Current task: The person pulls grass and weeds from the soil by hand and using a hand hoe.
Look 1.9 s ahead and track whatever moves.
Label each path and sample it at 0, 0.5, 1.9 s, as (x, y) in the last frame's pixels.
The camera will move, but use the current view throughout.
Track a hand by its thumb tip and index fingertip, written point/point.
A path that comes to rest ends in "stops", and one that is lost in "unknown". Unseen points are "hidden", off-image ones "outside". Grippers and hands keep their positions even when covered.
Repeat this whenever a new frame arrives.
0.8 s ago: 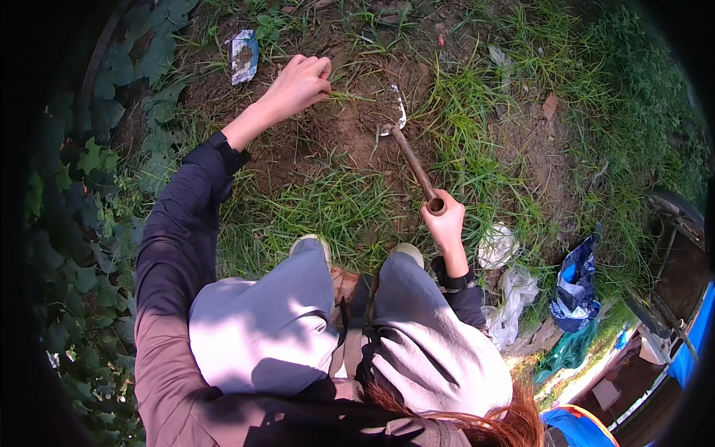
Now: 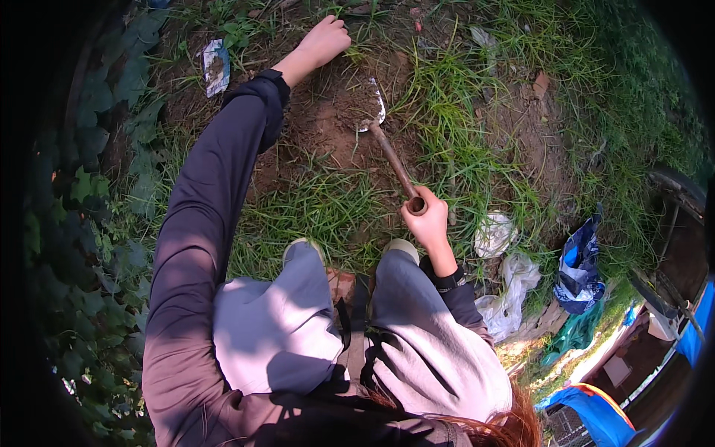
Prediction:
short-handled metal hand hoe: (389, 152) (383, 100) (392, 132)
small tuft of grass weeds: (353, 51) (322, 51) (361, 53)
left hand: (332, 43)/(333, 45) (299, 48)/(304, 46) (347, 50)/(359, 42)
right hand: (404, 204)/(411, 191) (391, 149)/(400, 141) (403, 188)/(409, 180)

